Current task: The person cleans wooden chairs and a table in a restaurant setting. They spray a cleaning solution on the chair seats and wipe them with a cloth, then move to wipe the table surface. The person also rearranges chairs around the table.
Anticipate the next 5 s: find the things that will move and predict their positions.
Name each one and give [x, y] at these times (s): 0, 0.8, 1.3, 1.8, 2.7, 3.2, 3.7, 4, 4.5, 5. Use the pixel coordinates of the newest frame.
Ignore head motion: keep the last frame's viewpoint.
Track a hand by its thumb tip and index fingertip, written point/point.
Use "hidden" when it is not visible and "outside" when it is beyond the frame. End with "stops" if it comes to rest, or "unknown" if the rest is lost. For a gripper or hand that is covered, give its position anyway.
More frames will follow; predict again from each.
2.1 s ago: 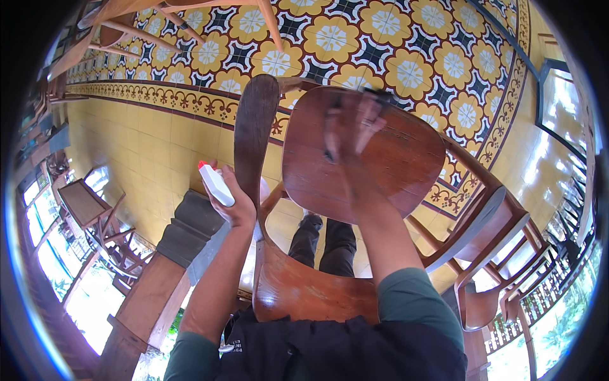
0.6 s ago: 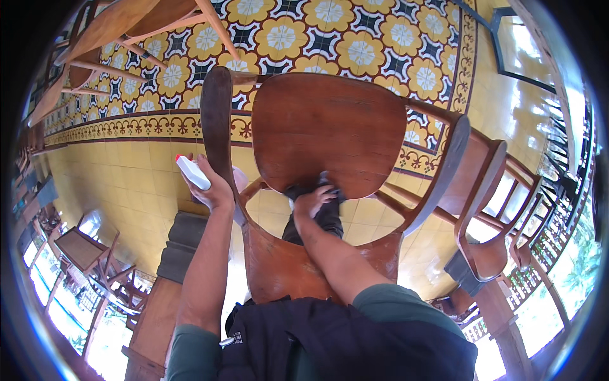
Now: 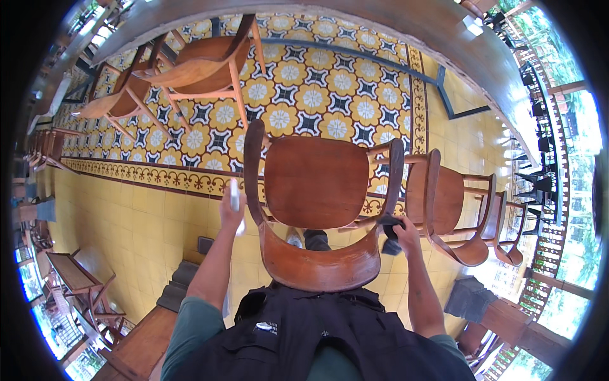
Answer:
white spray bottle: [236, 202] [254, 176] [278, 96] [269, 117] [428, 206] [454, 238] [433, 229] [403, 245] [397, 271] [405, 277]
dark cleaning cloth: [390, 231] [370, 192] [383, 114] [376, 165] [357, 327] [389, 327] [487, 238] [443, 255] [456, 251] [448, 254]
wooden armchair: [317, 190] [320, 136] [331, 75] [341, 84] stops
left hand: [245, 196]/[236, 188] [263, 156]/[258, 157] [286, 78]/[280, 83] [281, 101]/[277, 100] [449, 204]/[450, 199] [471, 244]/[469, 241] [446, 229]/[443, 225] [413, 232]/[409, 225] [401, 256]/[395, 250] [408, 265]/[400, 258]
right hand: [393, 225]/[391, 219] [369, 183]/[372, 183] [382, 103]/[385, 106] [386, 159]/[386, 162] [356, 325]/[353, 325] [395, 328]/[393, 328] [486, 248]/[490, 239] [436, 248]/[429, 246] [444, 251]/[439, 249] [452, 261]/[443, 255]

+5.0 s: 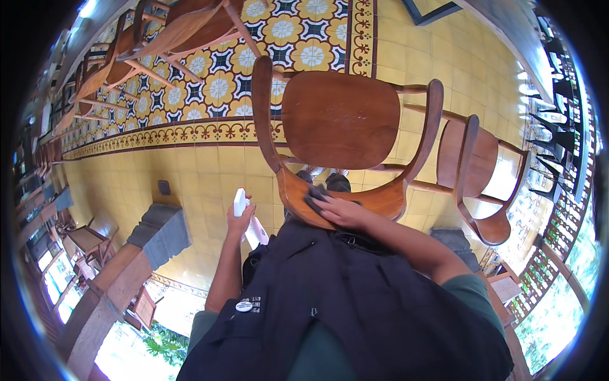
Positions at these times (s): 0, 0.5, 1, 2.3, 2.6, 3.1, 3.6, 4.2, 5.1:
white spray bottle: [250, 221] [247, 159] [245, 151] [234, 126] [235, 125] [235, 124] stops
dark cleaning cloth: [321, 200] [412, 131] [319, 91] [289, 94] [398, 117] [359, 133] [304, 158] [342, 172] [407, 165]
left hand: [253, 206]/[248, 197] [245, 138]/[237, 139] [249, 140]/[243, 145] [242, 115]/[236, 119] [244, 114]/[236, 118] [243, 115]/[237, 117] [243, 113]/[235, 114] [242, 113]/[233, 115] [242, 114]/[229, 114]
right hand: [324, 213]/[314, 200] [423, 144]/[415, 132] [336, 99]/[333, 87] [297, 117]/[284, 108] [374, 127]/[379, 116] [364, 153]/[357, 141] [329, 164]/[313, 159] [329, 165]/[344, 165] [422, 159]/[419, 153]

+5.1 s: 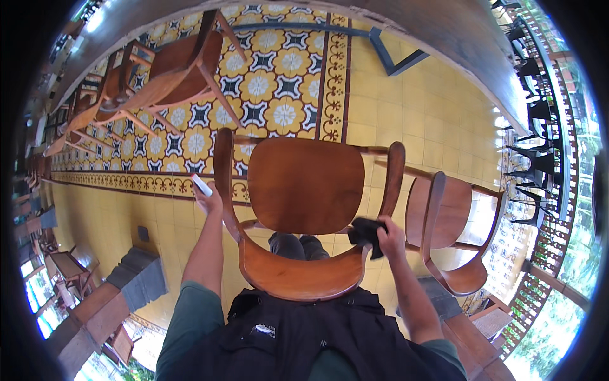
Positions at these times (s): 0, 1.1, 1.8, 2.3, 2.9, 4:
white spray bottle: [203, 187] [250, 118] [343, 183] [424, 233] [451, 269] [401, 304]
dark cleaning cloth: [366, 234] [347, 123] [358, 280] [307, 319] [390, 330] [461, 259]
wooden armchair: [305, 190] [314, 74] [314, 62] stops
left hand: [208, 182]/[198, 181] [255, 87]/[247, 91] [357, 193]/[363, 184] [448, 236]/[448, 230] [464, 278]/[464, 272] [410, 287]/[403, 278]
right hand: [381, 227]/[380, 220] [365, 98]/[360, 111] [362, 276]/[363, 280] [315, 318]/[311, 316] [396, 331]/[392, 333] [461, 270]/[460, 266]

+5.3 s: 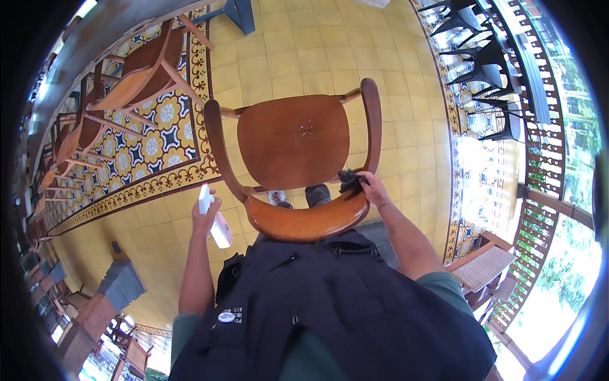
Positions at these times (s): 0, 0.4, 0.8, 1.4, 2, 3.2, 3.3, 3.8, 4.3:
white spray bottle: [215, 221] [234, 250] [246, 247] [240, 266] [225, 241] [200, 159] stops
dark cleaning cloth: [350, 182] [361, 130] [347, 61] [242, 205] [255, 110] [251, 151] [285, 128] [279, 183] [337, 152]
left hand: [219, 201]/[214, 192] [232, 231]/[225, 225] [242, 230]/[234, 225] [240, 253]/[232, 249] [230, 233]/[222, 227] [202, 147]/[193, 152] stops
right hand: [358, 182]/[357, 176] [374, 133]/[367, 125] [343, 63]/[344, 59] [248, 208]/[243, 208] [254, 101]/[259, 101] [260, 162]/[249, 155] [289, 148]/[281, 138] [289, 200]/[276, 194] [326, 154]/[339, 146]

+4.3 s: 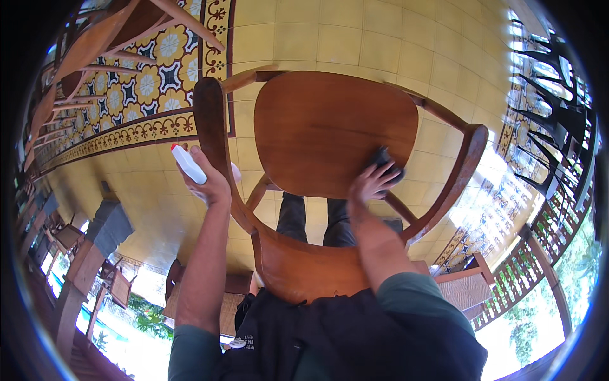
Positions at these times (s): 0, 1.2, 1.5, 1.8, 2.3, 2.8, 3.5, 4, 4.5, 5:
white spray bottle: [190, 166] [221, 216] [222, 167] [223, 87] [229, 8] [152, 194] [139, 227] [102, 219] [74, 205] [65, 206]
dark cleaning cloth: [386, 167] [379, 287] [384, 264] [429, 193] [487, 71] hidden hidden [33, 184] stops
wooden armchair: [335, 140] [332, 147] [335, 98] [350, 22] outside outside hidden hidden hidden hidden
left hand: [194, 148]/[183, 149] [237, 187]/[232, 179] [241, 148]/[233, 136] [243, 62]/[231, 59] outside [155, 177]/[146, 174] [142, 211]/[145, 214] [105, 207]/[109, 211] [77, 199]/[79, 202] [67, 200]/[70, 202]
right hand: [372, 163]/[391, 159] [391, 253]/[387, 243] [401, 206]/[393, 198] [429, 132]/[415, 134] [481, 51]/[459, 49] [278, 79]/[299, 82] [121, 93]/[128, 80] [52, 150]/[54, 142] [53, 142]/[57, 133] [43, 157]/[44, 151]

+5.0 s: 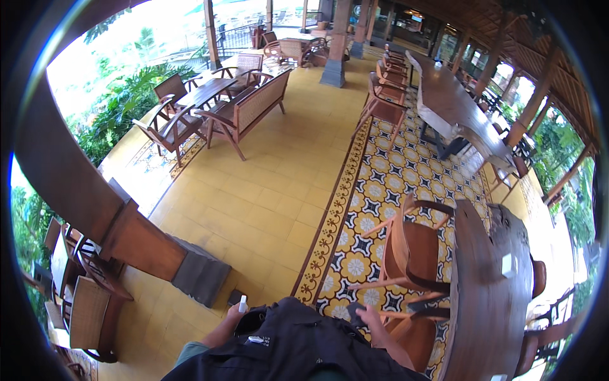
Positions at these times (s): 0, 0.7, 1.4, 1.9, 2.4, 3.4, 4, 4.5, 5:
white spray bottle: [243, 307] [272, 214] [313, 155] [365, 116] [425, 84] [433, 95] stops
dark cleaning cloth: [357, 313] [371, 228] [400, 181] [412, 138] [439, 100] [433, 103] stops
crumpled white paper scrap: hidden hidden hidden hidden hidden [412, 64] [370, 28] [336, 64] [330, 66]
left hand: [249, 310]/[245, 304] [277, 219]/[273, 217] [318, 158]/[315, 156] [368, 120]/[367, 118] [429, 87]/[428, 85] [413, 65]/[416, 65] [366, 28]/[374, 28] [336, 65]/[337, 65] [312, 82]/[312, 84]
right hand: [355, 312]/[362, 306] [372, 226]/[377, 228] [399, 178]/[402, 183] [413, 138]/[416, 141] [437, 102]/[442, 103] [410, 106]/[410, 107] [365, 84]/[373, 86] [370, 88]/[371, 91] [368, 86]/[368, 88]

